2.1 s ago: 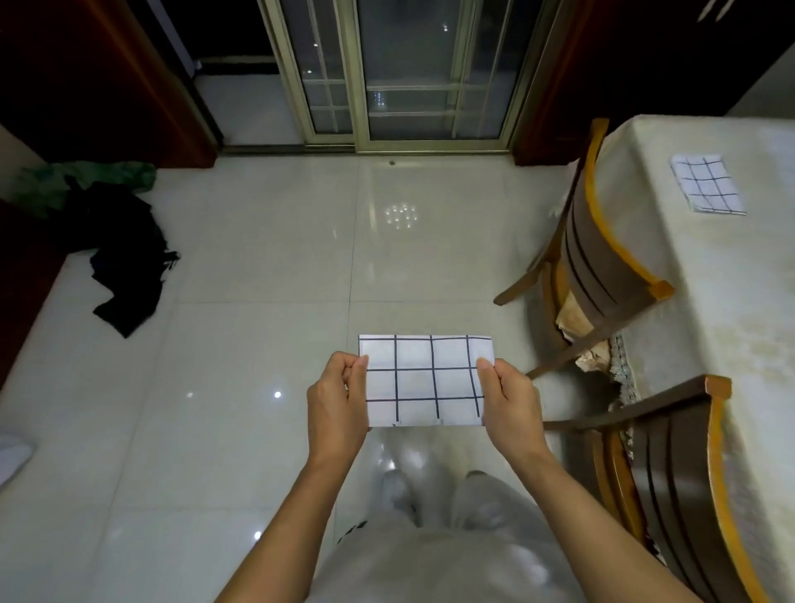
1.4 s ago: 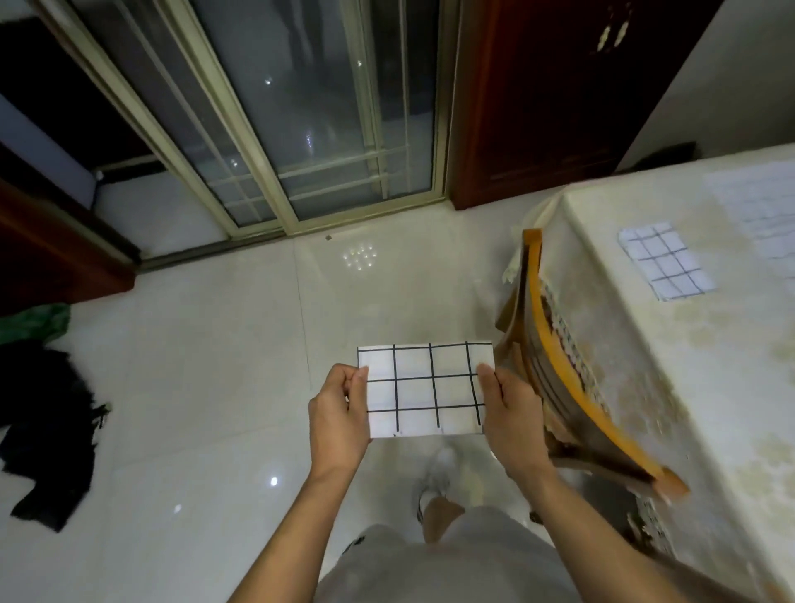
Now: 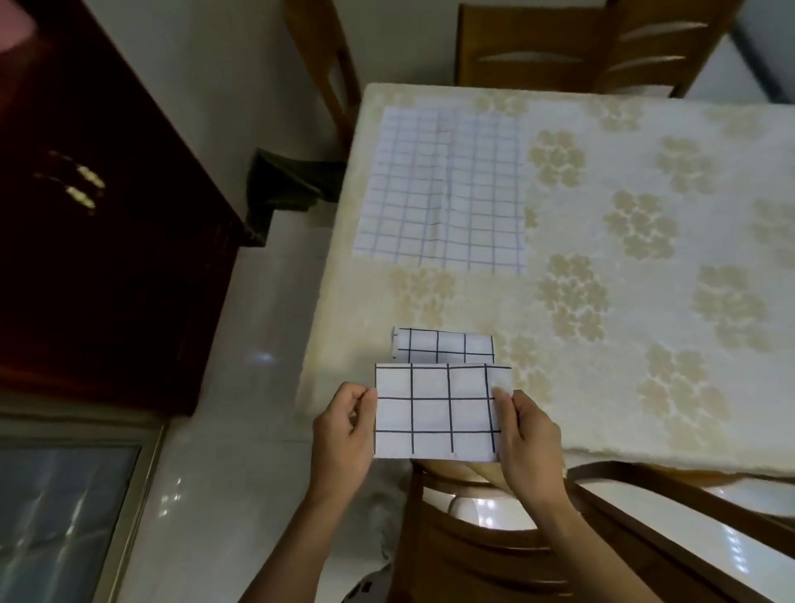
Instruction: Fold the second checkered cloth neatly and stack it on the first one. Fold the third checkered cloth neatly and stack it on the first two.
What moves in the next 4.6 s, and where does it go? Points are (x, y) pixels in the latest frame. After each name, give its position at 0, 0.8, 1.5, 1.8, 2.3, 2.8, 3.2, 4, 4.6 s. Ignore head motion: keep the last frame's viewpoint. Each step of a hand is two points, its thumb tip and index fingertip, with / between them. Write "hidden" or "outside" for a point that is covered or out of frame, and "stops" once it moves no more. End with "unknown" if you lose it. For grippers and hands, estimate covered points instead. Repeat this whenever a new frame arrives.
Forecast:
white checkered cloth: (441, 412) (446, 362) stops
left hand: (371, 395)/(376, 409) (394, 345)/(396, 356) (399, 351)/(396, 359) (402, 356)/(392, 339) (445, 372)/(424, 323) (434, 422)/(409, 372) (369, 471)/(335, 427) (67, 540)/(50, 496) outside
right hand: (499, 393)/(499, 430) (490, 350)/(496, 371) (488, 354)/(496, 365) (515, 353)/(523, 347) (510, 360)/(521, 321) (493, 417)/(497, 370) (428, 443)/(425, 396) (146, 491)/(165, 439) (28, 431)/(61, 383)

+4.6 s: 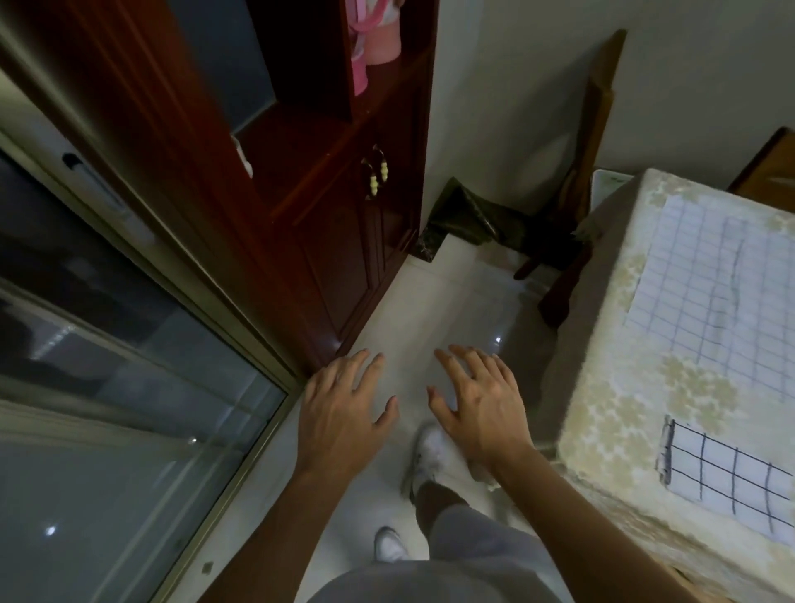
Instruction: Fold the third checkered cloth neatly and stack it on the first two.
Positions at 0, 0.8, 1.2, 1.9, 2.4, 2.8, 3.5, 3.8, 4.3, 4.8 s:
left hand: (389, 406)/(374, 365) (476, 201)/(469, 181) (531, 158)/(528, 148) (620, 139)/(638, 137) (674, 195)/(701, 195) (675, 222)/(707, 229) (659, 236)/(683, 248) (663, 235)/(682, 248) (676, 220)/(684, 235) (642, 209)/(677, 225)
right hand: (431, 388)/(443, 355) (500, 202)/(509, 195) (546, 172)/(558, 169) (627, 170)/(652, 176) (679, 224)/(705, 238) (688, 257)/(721, 271) (650, 260)/(679, 274) (647, 264)/(676, 274) (649, 281)/(673, 281) (642, 289)/(656, 294)

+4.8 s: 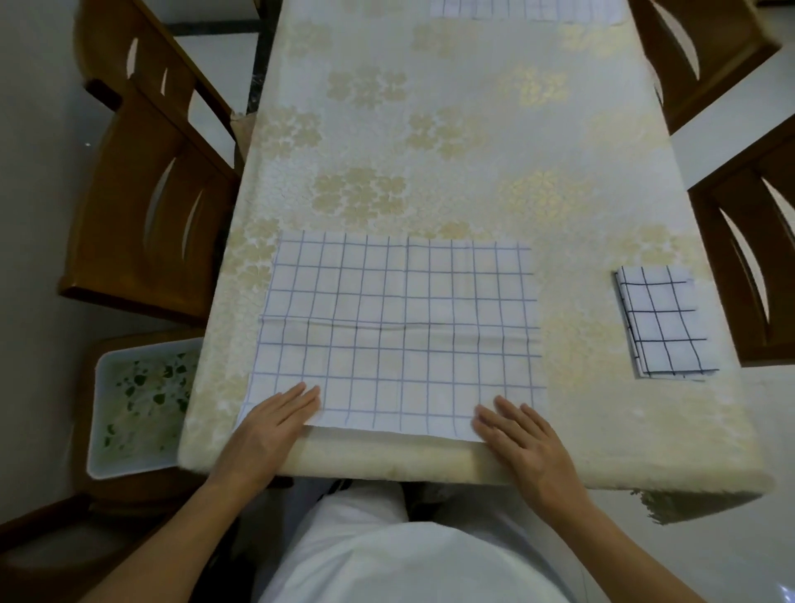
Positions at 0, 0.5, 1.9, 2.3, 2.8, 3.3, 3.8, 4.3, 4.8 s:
white checkered cloth: (400, 333) (395, 343) (397, 318) (400, 317) (399, 321) (400, 322) (396, 324) (380, 311) (396, 329)
left hand: (284, 462)/(314, 408) (303, 402)/(306, 391) (327, 302)/(313, 272) (388, 306)/(372, 274) (330, 314)/(310, 280) (333, 305)/(321, 270) (356, 312)/(352, 274) (442, 307)/(465, 279) (505, 282)/(523, 280)
right hand: (495, 451)/(481, 423) (518, 415)/(497, 383) (439, 296)/(451, 261) (400, 304)/(412, 270) (448, 300)/(471, 263) (472, 294)/(493, 260) (453, 302)/(471, 266) (492, 306)/(513, 281) (525, 307)/(537, 304)

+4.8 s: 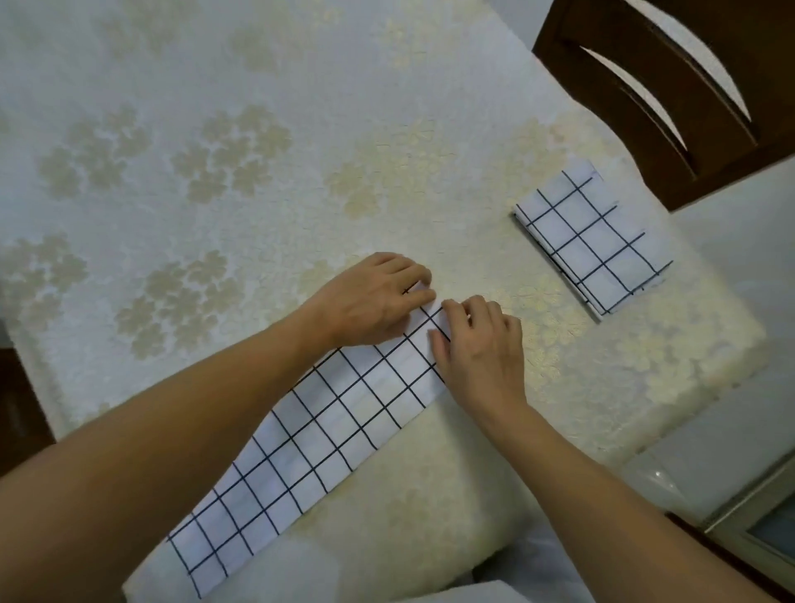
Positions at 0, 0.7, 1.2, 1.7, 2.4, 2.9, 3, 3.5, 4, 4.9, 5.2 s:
white checkered cloth: (325, 429) (345, 411) (343, 419) (295, 470) (272, 465) (261, 481) (262, 486) (278, 466) (275, 467) (266, 479) (276, 483)
left hand: (403, 311)/(422, 293) (425, 303)/(435, 290) (418, 285)/(429, 283) (273, 387)/(320, 368) (190, 495)/(226, 466) (203, 501)/(187, 454) (249, 497)/(217, 448) (276, 475)/(227, 433) (291, 494)/(241, 456) (239, 480)/(188, 446) (270, 464)/(276, 420)
right hand: (441, 328)/(452, 312) (445, 306)/(452, 299) (456, 313)/(455, 320) (353, 448)/(339, 396) (222, 570)/(238, 511) (251, 530)/(258, 484) (270, 481)/(272, 439) (269, 447)/(276, 375) (294, 483)/(290, 412) (280, 447)/(288, 372) (358, 451)/(358, 406)

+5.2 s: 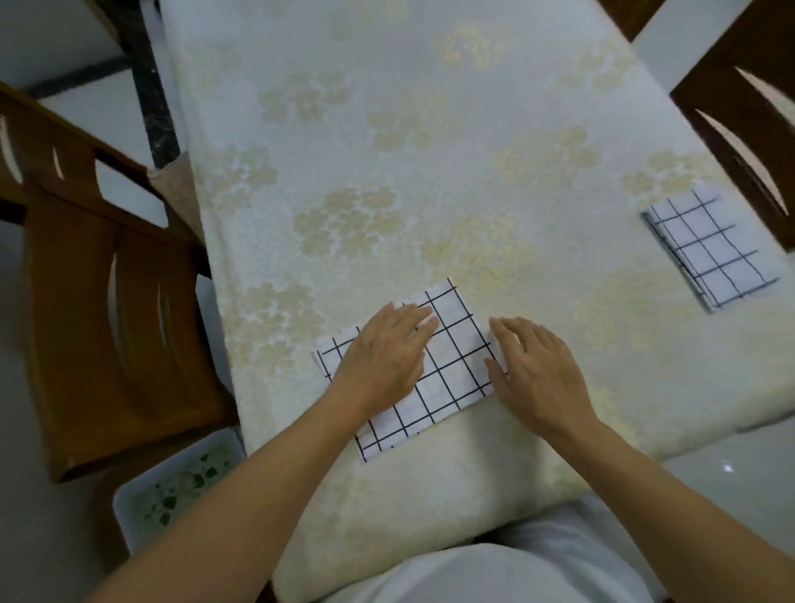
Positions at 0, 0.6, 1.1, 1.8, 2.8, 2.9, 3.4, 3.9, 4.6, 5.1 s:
white checkered cloth: (416, 373) (419, 380) (480, 360) (474, 361) (455, 371) (456, 363) (458, 370) stops
left hand: (419, 353)/(432, 319) (463, 337)/(485, 328) (507, 306)/(526, 303) (431, 353)/(479, 348) (461, 349)/(478, 312) (456, 343)/(470, 305) (459, 359)/(474, 318) (446, 346)/(451, 300) (422, 327)/(411, 309) (420, 327)/(405, 319)
right hand: (495, 362)/(501, 326) (487, 354)/(502, 352) (548, 314)/(556, 317) (499, 407)/(499, 369) (444, 368)/(485, 332) (444, 374)/(489, 337) (455, 382)/(487, 345) (470, 407)/(516, 368) (500, 398)/(505, 413) (505, 401)/(500, 412)

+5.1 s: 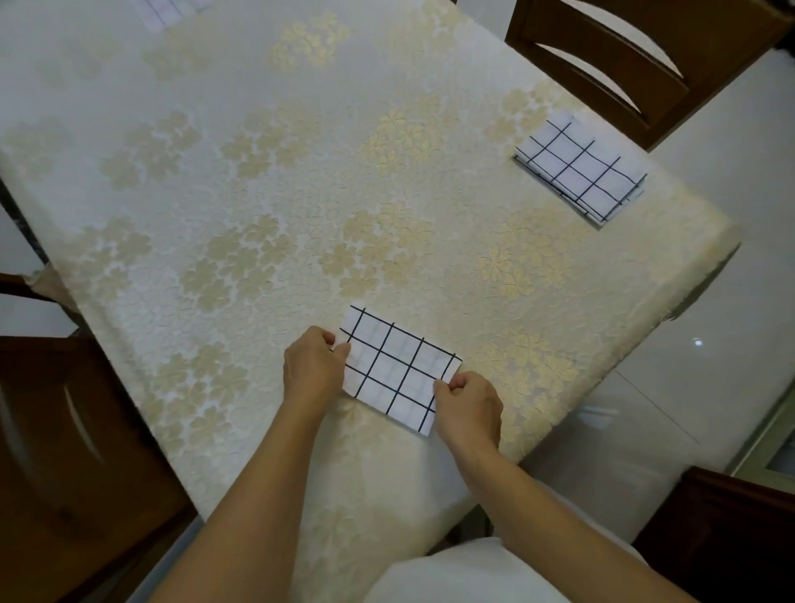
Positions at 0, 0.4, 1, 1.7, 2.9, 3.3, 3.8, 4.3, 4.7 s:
white checkered cloth: (395, 369) (404, 352) (412, 360) (474, 414) outside outside outside outside outside
left hand: (342, 342)/(327, 339) (345, 346)/(350, 354) (350, 381)/(362, 369) (399, 410)/(395, 458) outside outside outside outside outside
right hand: (444, 381)/(443, 393) (460, 344)/(468, 345) (459, 324)/(451, 340) (548, 378)/(558, 417) outside outside outside outside outside

